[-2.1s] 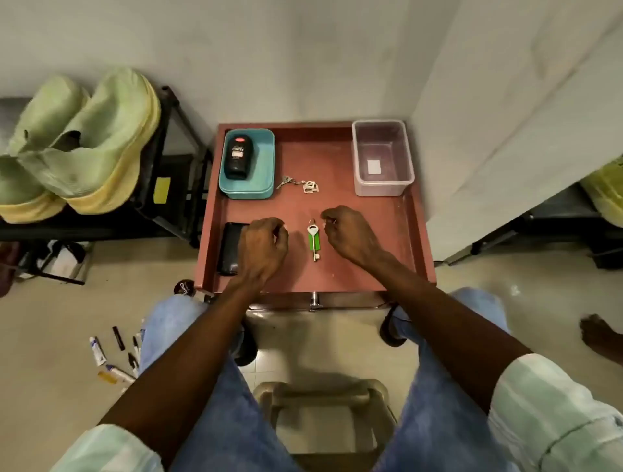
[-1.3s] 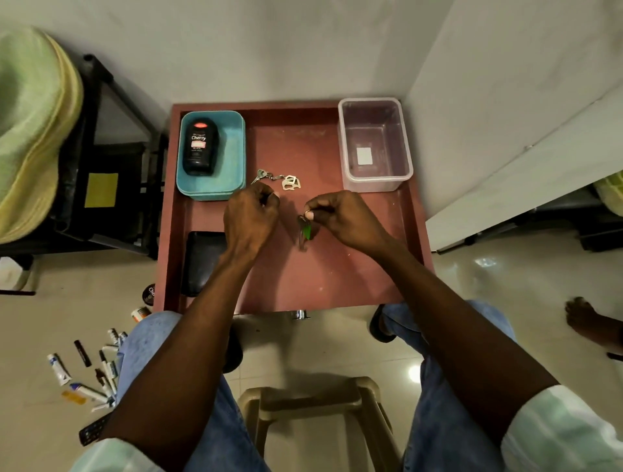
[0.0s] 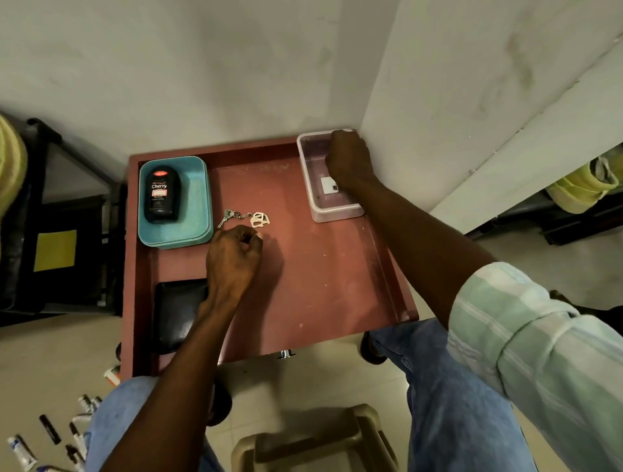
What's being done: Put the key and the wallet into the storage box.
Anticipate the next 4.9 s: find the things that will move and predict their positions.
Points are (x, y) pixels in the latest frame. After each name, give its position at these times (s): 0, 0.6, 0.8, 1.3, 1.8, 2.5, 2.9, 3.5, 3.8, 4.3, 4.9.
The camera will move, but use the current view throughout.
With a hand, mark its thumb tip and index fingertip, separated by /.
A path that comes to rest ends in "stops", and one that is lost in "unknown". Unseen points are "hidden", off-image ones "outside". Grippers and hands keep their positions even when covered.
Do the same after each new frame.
key with green tag: (336, 187) (337, 168) stops
key with silver charm keychain: (245, 218) (245, 218) (230, 217) (268, 189) (329, 169) (316, 181) stops
black leather wallet: (179, 313) (179, 313) (179, 313) (179, 313) (179, 313) (179, 313) (179, 313) (179, 318) (175, 317) (306, 219) (336, 172)
left hand: (256, 233)/(257, 236) (213, 240)/(210, 241) (216, 236)/(213, 238) (230, 233)/(225, 233) (245, 235)/(240, 231) (245, 236)/(240, 231) (174, 290)/(172, 280) (106, 342)/(115, 328) (111, 330)/(119, 319) (201, 280)/(199, 269) (237, 269)/(235, 257)
right hand: (340, 148)/(334, 150) (240, 216)/(243, 218) (239, 213)/(241, 219) (273, 173)/(268, 182) (330, 162)/(327, 163) (330, 165)/(318, 162) (271, 254)/(263, 255) (175, 318)/(204, 308) (169, 321)/(193, 307) (315, 222)/(325, 214) (351, 163)/(359, 159)

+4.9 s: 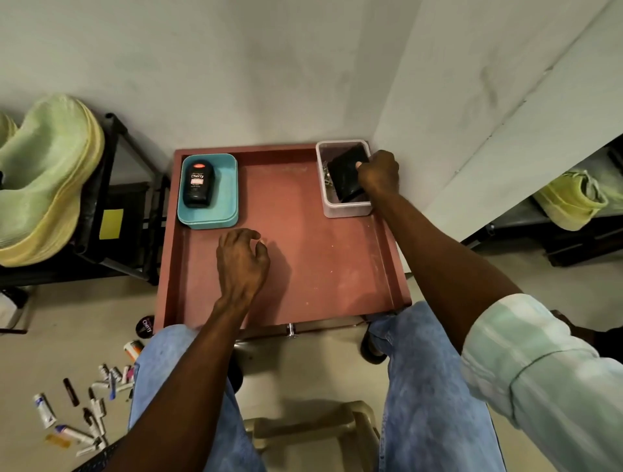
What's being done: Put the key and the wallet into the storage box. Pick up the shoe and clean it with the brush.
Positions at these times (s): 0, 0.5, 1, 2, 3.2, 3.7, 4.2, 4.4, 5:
black leather wallet: (348, 173) (339, 187) (346, 186) stops
pale green slip-on shoe with yellow sole: (44, 180) (44, 180) (44, 180) (50, 168) (281, 256) (317, 258) (295, 277) stops
left hand: (257, 245)/(256, 237) (258, 246)/(256, 238) (248, 253)/(245, 243) (48, 320)/(41, 310) (171, 291)/(171, 277) (200, 284)/(198, 270) (197, 251)/(190, 236) (195, 247)/(189, 232) (227, 298)/(227, 255)
right hand: (360, 166)/(368, 164) (355, 186)/(356, 185) (328, 220)/(325, 212) outside (243, 307)/(247, 296) (247, 290)/(258, 279) (215, 208)/(224, 204) (192, 199)/(190, 187) (189, 197)/(187, 184)

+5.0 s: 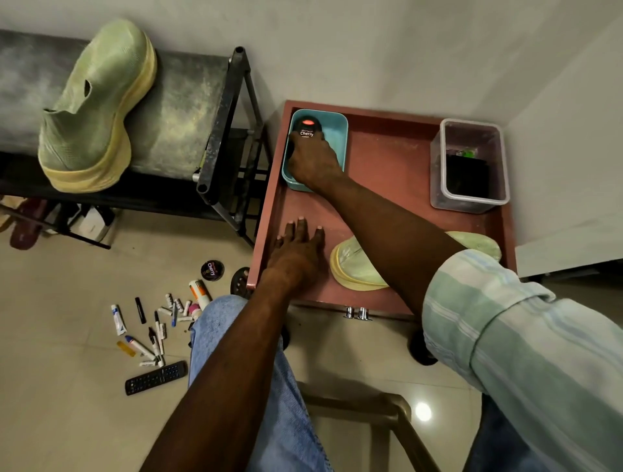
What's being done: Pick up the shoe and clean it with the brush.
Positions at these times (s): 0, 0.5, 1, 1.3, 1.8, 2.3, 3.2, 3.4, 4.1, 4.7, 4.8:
pale green slip-on shoe with yellow sole: (375, 265) (375, 265) (375, 265) (401, 258) (409, 254) (402, 261) (397, 254) (401, 250) (397, 255) (381, 259) (379, 259)
black shoe brush with red logo: (305, 139) (311, 136) (459, 251) (442, 278) (419, 290) (449, 283) (431, 287) (376, 317) (421, 291) (403, 288) (428, 276)
left hand: (316, 268)/(321, 224) (316, 263)/(320, 223) (359, 249)/(354, 211) (364, 274)/(361, 250) (372, 284)/(363, 273) (356, 277)/(350, 266) (356, 280)/(346, 275) (355, 280)/(347, 277) (358, 280)/(349, 269) (327, 273)/(323, 259) (324, 274)/(320, 260)
right hand: (297, 154)/(295, 139) (301, 147)/(322, 137) (478, 256)/(469, 250) (434, 316)/(458, 272) (419, 321)/(433, 278) (441, 306)/(454, 273) (430, 311)/(449, 276) (380, 345)/(383, 298) (412, 315)/(425, 276) (407, 305)/(417, 271) (425, 292)/(438, 264)

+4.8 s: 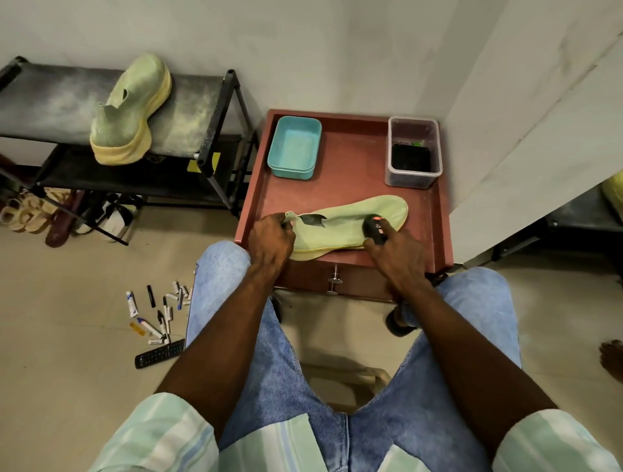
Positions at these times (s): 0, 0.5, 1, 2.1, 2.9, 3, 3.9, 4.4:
pale green slip-on shoe with yellow sole: (343, 226) (320, 219) (323, 219) stops
black shoe brush with red logo: (376, 230) (346, 223) (310, 239) (304, 249) (299, 278) (303, 254) (343, 234) (343, 230)
left hand: (289, 222)/(287, 215) (264, 218)/(261, 213) (266, 220)/(261, 214) (277, 225)/(270, 232) (274, 219)/(272, 229) (274, 218)/(273, 227) (311, 270)/(312, 237) (303, 270)/(308, 233)
right hand: (368, 236)/(380, 217) (330, 235)/(340, 216) (302, 254)/(312, 222) (301, 269)/(303, 233) (300, 286)/(296, 255) (303, 273)/(305, 243) (342, 244)/(353, 218) (336, 242)/(347, 218)

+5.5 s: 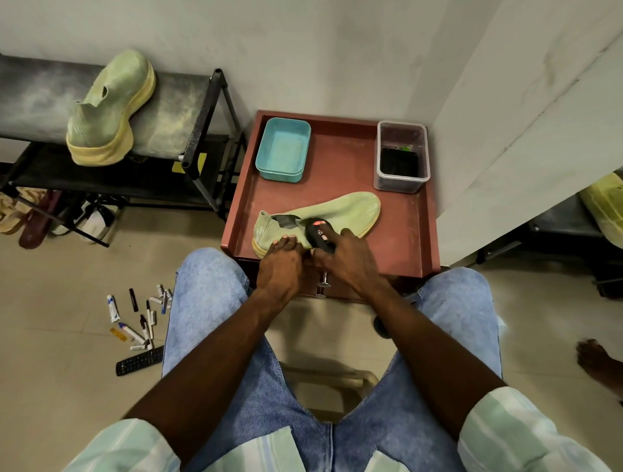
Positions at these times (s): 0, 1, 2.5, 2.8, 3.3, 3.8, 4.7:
black shoe brush with red logo: (321, 236) (333, 222) (366, 214) (390, 212) (369, 219) (339, 235) (332, 238)
left hand: (294, 261)/(301, 238) (307, 260)/(313, 234) (303, 267)/(310, 234) (303, 266)/(310, 234) (305, 263)/(311, 232) (305, 264)/(311, 234) (311, 264)/(313, 235)
right hand: (324, 246)/(330, 223) (330, 237)/(337, 217) (362, 227)/(375, 207) (374, 222)/(392, 206) (364, 232)/(376, 208) (349, 243)/(355, 217) (329, 255)/(336, 235)

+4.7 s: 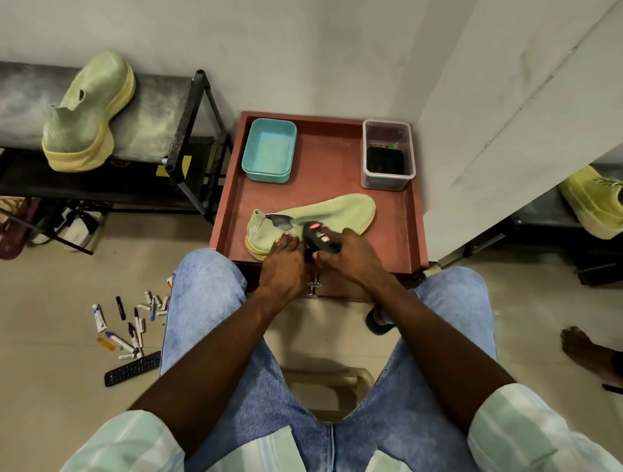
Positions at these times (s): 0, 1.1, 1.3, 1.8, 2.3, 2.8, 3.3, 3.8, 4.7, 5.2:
black shoe brush with red logo: (321, 237) (356, 201) (364, 200) (363, 207) (347, 219) (350, 219) (324, 225) (298, 235) (371, 222) (384, 202)
left hand: (300, 264)/(302, 235) (317, 269)/(316, 236) (316, 269)/(316, 237) (313, 268)/(315, 240) (312, 269)/(313, 240) (289, 263)/(295, 233) (288, 264)/(295, 236) (256, 250)/(261, 236) (272, 250)/(269, 233) (314, 266)/(317, 232)
right hand: (319, 255)/(325, 235) (345, 216)/(358, 196) (360, 212)/(376, 195) (353, 221)/(367, 203) (349, 227)/(361, 216) (347, 230)/(360, 217) (318, 240)/(328, 225) (296, 251)/(306, 224) (358, 234)/(372, 225) (378, 213)/(393, 200)

